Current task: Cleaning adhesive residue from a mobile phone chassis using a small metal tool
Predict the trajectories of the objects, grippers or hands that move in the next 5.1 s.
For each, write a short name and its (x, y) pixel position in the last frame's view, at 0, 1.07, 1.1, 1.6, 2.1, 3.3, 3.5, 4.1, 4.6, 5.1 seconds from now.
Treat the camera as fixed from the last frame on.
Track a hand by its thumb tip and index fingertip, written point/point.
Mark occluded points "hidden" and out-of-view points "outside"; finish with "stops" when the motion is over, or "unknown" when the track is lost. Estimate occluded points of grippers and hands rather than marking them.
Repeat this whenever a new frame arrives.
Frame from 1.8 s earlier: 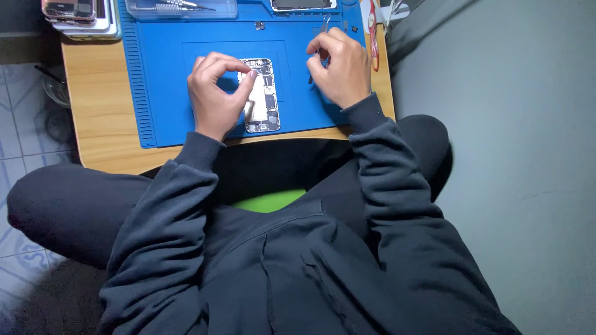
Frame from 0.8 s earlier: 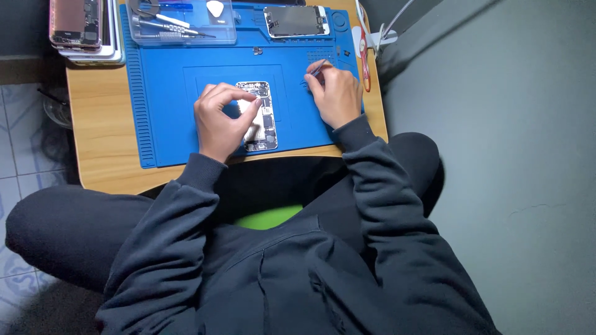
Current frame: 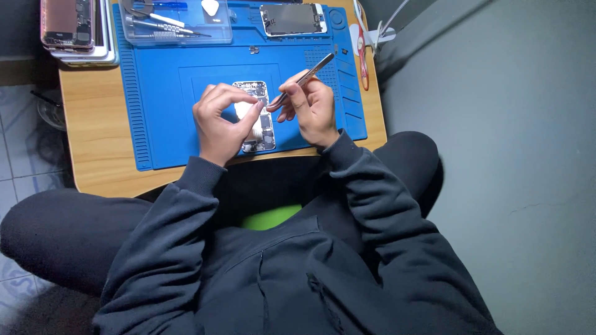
curved metal tweezers: (302, 80) (298, 78) (298, 78) (300, 79) (297, 79) (295, 79) (296, 78) (296, 80) (305, 56) (300, 56)
left hand: (258, 101)/(256, 103) (259, 101)/(259, 103) (260, 102)/(259, 103) (265, 105)/(264, 106) (264, 105)/(263, 107) (264, 106)/(263, 110) (264, 107)/(263, 109) (262, 103)/(257, 102) (252, 107)/(246, 92) (253, 111)/(244, 88)
right hand: (290, 84)/(279, 91) (285, 82)/(277, 90) (285, 81)/(277, 90) (285, 81)/(277, 93) (283, 82)/(276, 95) (280, 83)/(273, 95) (281, 83)/(274, 95) (281, 85)/(274, 95) (287, 58)/(284, 55) (287, 56)/(286, 52)

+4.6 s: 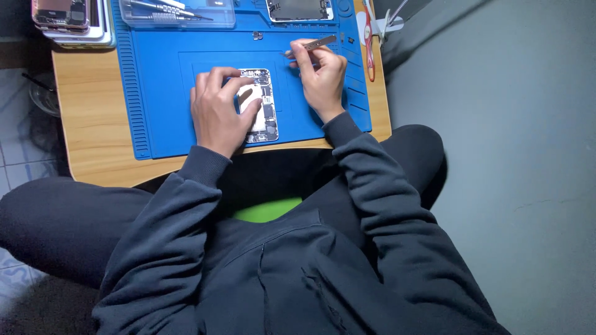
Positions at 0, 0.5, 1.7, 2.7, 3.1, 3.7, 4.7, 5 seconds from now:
curved metal tweezers: (311, 47) (306, 46) (306, 57) (277, 81) (277, 80) (280, 77) stops
right hand: (293, 48)/(290, 45) (292, 46)/(292, 42) (288, 59)/(285, 57) (265, 80)/(265, 85) (265, 79)/(265, 83) (268, 76)/(266, 81) (266, 72)/(269, 85) (265, 73)/(269, 87)

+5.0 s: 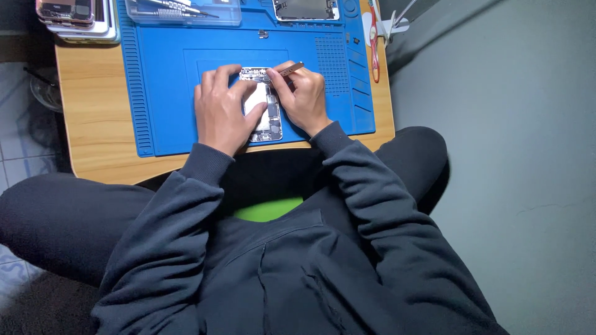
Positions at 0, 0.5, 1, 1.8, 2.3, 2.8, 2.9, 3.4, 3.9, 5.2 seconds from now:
curved metal tweezers: (285, 72) (319, 41) (316, 40) (318, 43) (358, 42) (360, 53) (356, 52) (347, 35) (342, 58) (342, 58)
left hand: (262, 102)/(252, 88) (262, 102)/(251, 86) (262, 103)/(252, 87) (262, 102)/(253, 87) (263, 104)/(253, 83) (265, 106)/(252, 82) (265, 105)/(253, 81) (265, 106)/(250, 79) (266, 105)/(249, 78) (269, 117)/(251, 79)
right hand: (269, 69)/(272, 83) (304, 38)/(304, 55) (300, 40)/(298, 51) (301, 43)/(299, 55) (331, 37)/(329, 29) (347, 46)/(347, 32) (345, 46)/(345, 32) (340, 55)/(343, 40) (341, 57)/(342, 43) outside

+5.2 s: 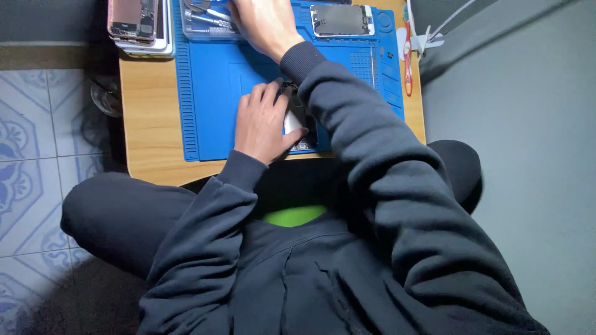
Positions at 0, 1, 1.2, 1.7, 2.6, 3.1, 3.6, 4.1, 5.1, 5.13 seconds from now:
small blue screwdriver: hidden (339, 65) (337, 81) (336, 86) (308, 72) (306, 73) (308, 74) (307, 73) (304, 81) (303, 81)
right hand: (233, 3)/outside (330, 69)/(333, 56) (333, 79)/(341, 56) (330, 85)/(340, 69) (297, 78)/(314, 50) (296, 83)/(312, 56) (298, 83)/(312, 57) (296, 84)/(310, 57) (293, 82)/(300, 74) (293, 82)/(300, 74)

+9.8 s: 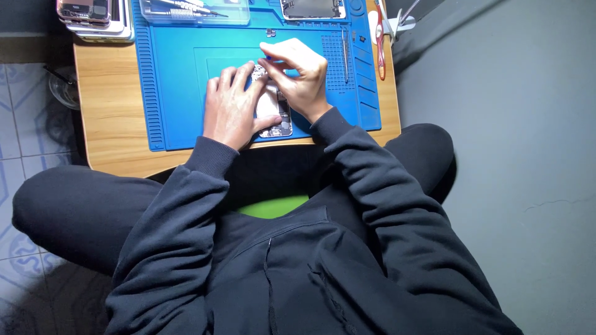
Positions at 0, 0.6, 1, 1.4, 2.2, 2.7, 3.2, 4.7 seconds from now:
small blue screwdriver: (264, 58) (263, 60) (273, 59) (272, 58) (271, 61) (271, 57) (270, 56) (289, 55)
left hand: (279, 117)/(261, 74) (278, 117)/(256, 70) (281, 117)/(255, 70) (280, 118)/(255, 72) (279, 118)/(258, 73) (280, 118)/(259, 74) (279, 118)/(259, 74) (270, 88)/(266, 85)
right hand: (260, 62)/(261, 46) (264, 69)/(259, 50) (266, 62)/(265, 45) (268, 62)/(266, 45) (266, 64)/(267, 46) (268, 64)/(266, 42) (268, 65)/(265, 40) (284, 61)/(299, 28)

